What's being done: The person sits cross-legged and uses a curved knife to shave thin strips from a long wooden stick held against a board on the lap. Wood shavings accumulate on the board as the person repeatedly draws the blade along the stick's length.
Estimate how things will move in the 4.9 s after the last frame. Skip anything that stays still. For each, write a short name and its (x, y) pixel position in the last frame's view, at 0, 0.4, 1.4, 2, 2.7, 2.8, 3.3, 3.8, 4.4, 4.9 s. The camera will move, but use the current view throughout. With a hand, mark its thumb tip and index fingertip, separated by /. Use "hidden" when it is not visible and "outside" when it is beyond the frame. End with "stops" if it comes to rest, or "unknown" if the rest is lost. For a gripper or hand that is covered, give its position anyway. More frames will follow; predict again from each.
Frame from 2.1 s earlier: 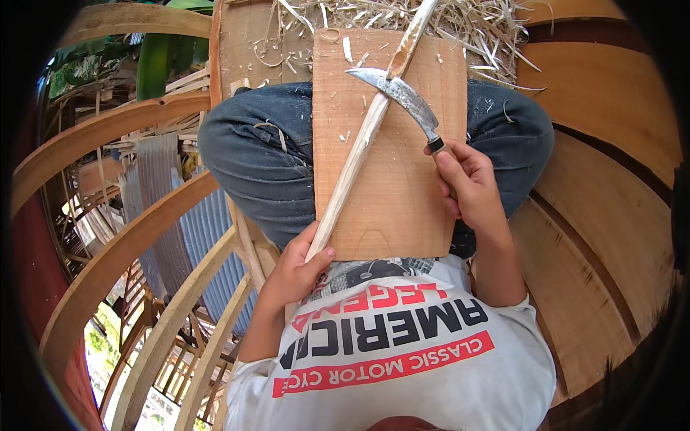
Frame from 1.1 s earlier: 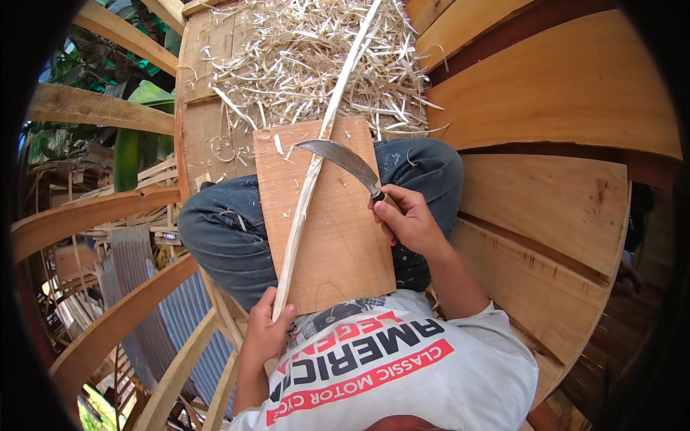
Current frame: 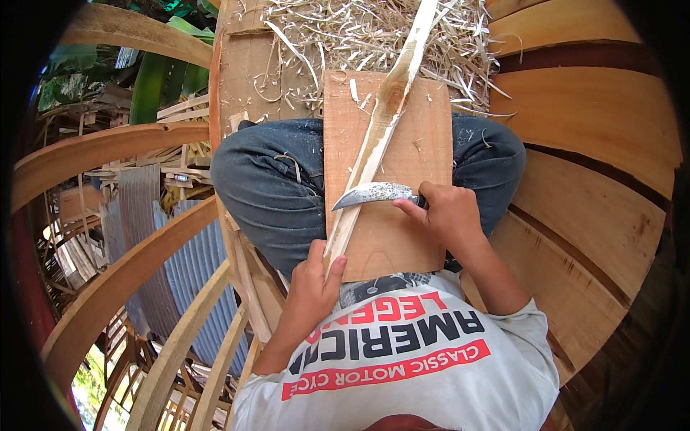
curved knife: (390, 192) (402, 163) (406, 147) (405, 152) (405, 140) (420, 139) (398, 170) (409, 154) (387, 184) (490, 117)
long pale wooden stick: (383, 124) (383, 124) (379, 125) (377, 129) (377, 120) (383, 115) (370, 137) (388, 110) (383, 105) (391, 116)
left hand: (342, 256)/(332, 254) (344, 256)/(333, 253) (336, 253)/(329, 253) (334, 252)/(325, 257) (333, 252)/(321, 255) (344, 246)/(328, 249) (349, 253)/(331, 250) (336, 258)/(321, 257) stops
right hand: (396, 204)/(427, 204) (409, 173)/(447, 178) (433, 186)/(428, 184) (422, 193)/(429, 177) (433, 180)/(429, 189) (439, 186)/(435, 193) (429, 200)/(425, 205) (431, 190)/(422, 198) (418, 197)/(411, 208) (475, 159)/(465, 164)

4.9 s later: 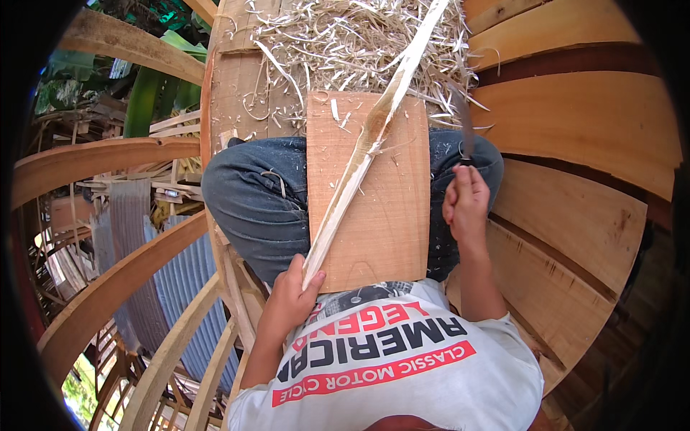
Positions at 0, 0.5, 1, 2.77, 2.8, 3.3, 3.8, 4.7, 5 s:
curved knife: (467, 131) (399, 166) (393, 173) (393, 173) (381, 189) (387, 181) (424, 152) (391, 175) (405, 162)
long pale wooden stick: (373, 134) (375, 136) (373, 142) (366, 161) (366, 161) (367, 159) (360, 167) (359, 156) (359, 156)
left hand: (318, 273)/(305, 274) (324, 272)/(309, 274) (325, 271)/(309, 274) (324, 272)/(309, 269) (324, 273)/(309, 270) (325, 273)/(310, 273) (335, 272)/(319, 274) (336, 261)/(320, 262) (333, 266)/(318, 266)
right hand: (453, 173)/(444, 177) (412, 210)/(408, 213) (406, 216)/(402, 221) (401, 225)/(399, 228) (398, 228)/(396, 230) (404, 217)/(405, 222) (432, 205)/(432, 206) (413, 213)/(411, 199) (425, 202)/(426, 186)

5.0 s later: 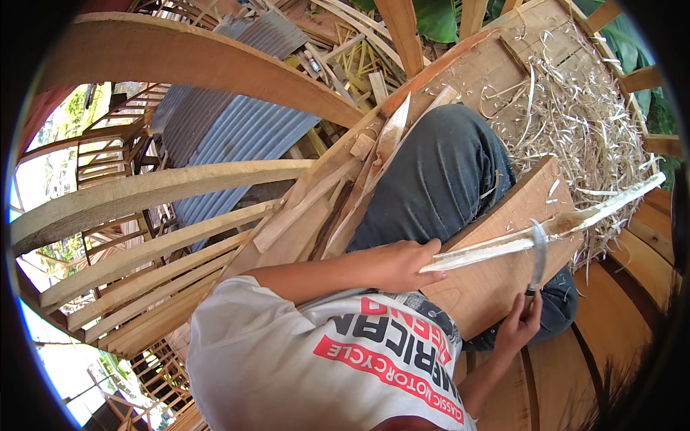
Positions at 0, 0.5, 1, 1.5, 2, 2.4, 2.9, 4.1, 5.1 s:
curved knife: (539, 259) (521, 256) (495, 258) (513, 254) (525, 254) (537, 253) (536, 254) (537, 249) (602, 294)
long pale wooden stick: (542, 232) (548, 226) (539, 227) (531, 229) (529, 230) (528, 230) (521, 228) (525, 222) (525, 222)
right hand: (523, 296)/(532, 286) (509, 290)/(522, 282) (504, 290)/(515, 284) (495, 302)/(496, 292) (519, 295)/(512, 290) (531, 289)/(517, 286) (524, 286)/(512, 293) (518, 282)/(520, 276) (574, 306)/(570, 305)

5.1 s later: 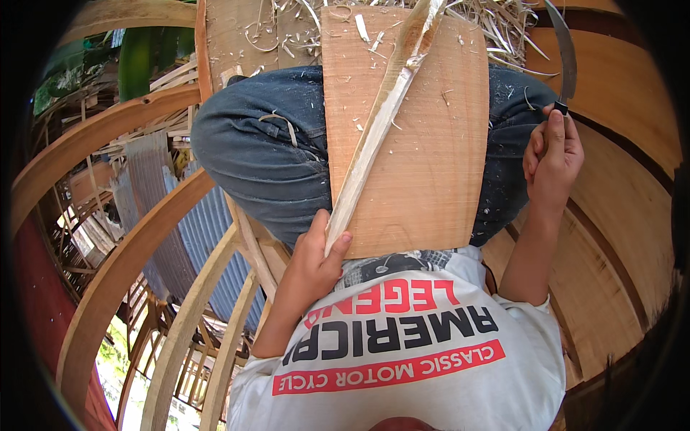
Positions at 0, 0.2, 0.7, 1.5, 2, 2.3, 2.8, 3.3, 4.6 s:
curved knife: (568, 67) (409, 143) (436, 100) (446, 94) (436, 104) (436, 103) (443, 95) (519, 83) (548, 62)
right hand: (546, 113)/(540, 114) (440, 190)/(439, 186) (453, 155)/(448, 159) (451, 158)/(449, 159) (452, 157)/(437, 166) (444, 170)/(435, 184) (459, 148)/(446, 157) (510, 133)/(507, 149) (530, 98)/(524, 102)

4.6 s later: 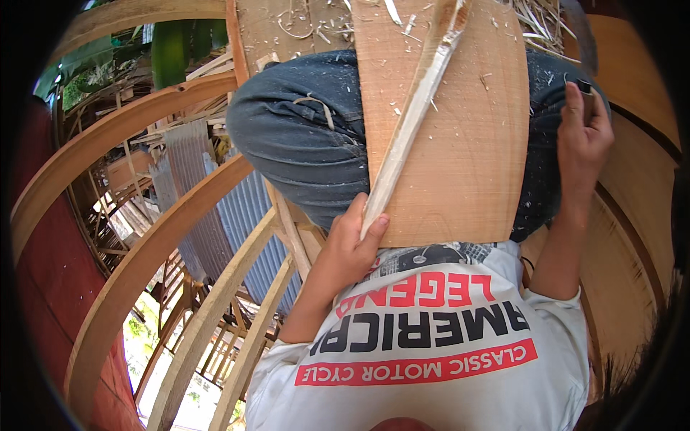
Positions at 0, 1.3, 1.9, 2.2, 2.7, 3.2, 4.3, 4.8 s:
curved knife: (586, 48) (619, 43) hidden (464, 71) hidden (520, 55) (535, 40) (472, 112)
long pale wooden stick: (429, 75) (435, 60) (435, 53) (427, 63) (438, 43) (435, 33) (459, 47) (460, 49)
left hand: (384, 213)/(375, 214) (384, 213)/(375, 215) (381, 214)/(382, 204) (381, 215)/(374, 217) (381, 208)/(383, 206) (369, 262)/(360, 258) (406, 220)/(397, 245) (409, 217)/(409, 236)
right hand: (572, 86)/(565, 90) (588, 80)/(585, 84) (609, 69)/(603, 81) (491, 116)/(503, 130) (617, 71)/(606, 88) (509, 106)/(491, 107) (548, 66)/(566, 95) (476, 130)/(517, 138)

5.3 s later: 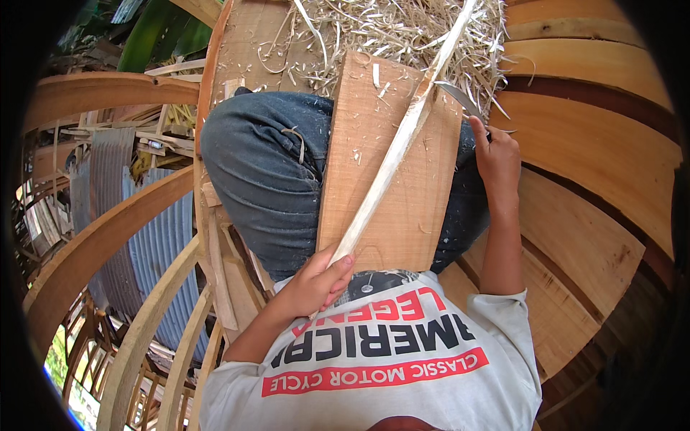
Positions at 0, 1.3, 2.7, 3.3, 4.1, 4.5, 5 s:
curved knife: (468, 103) (456, 130) (398, 200) (425, 155) (441, 117) (439, 131) (433, 131)
long pale wooden stick: (414, 116) (404, 132) (408, 145) (404, 146) (405, 137) (400, 135) (388, 131)
left hand: (351, 254)/(350, 270) (337, 245)/(344, 266) (349, 267)/(341, 264) (354, 259)/(343, 259) (351, 256)/(344, 257) (339, 251)/(341, 253) (332, 248)/(340, 239)
right hand: (471, 119)/(487, 140) (448, 150)/(465, 163) (418, 203)/(423, 203) (444, 162)/(449, 169) (456, 134)/(465, 136) (450, 166)/(444, 164) (444, 173)/(444, 165)

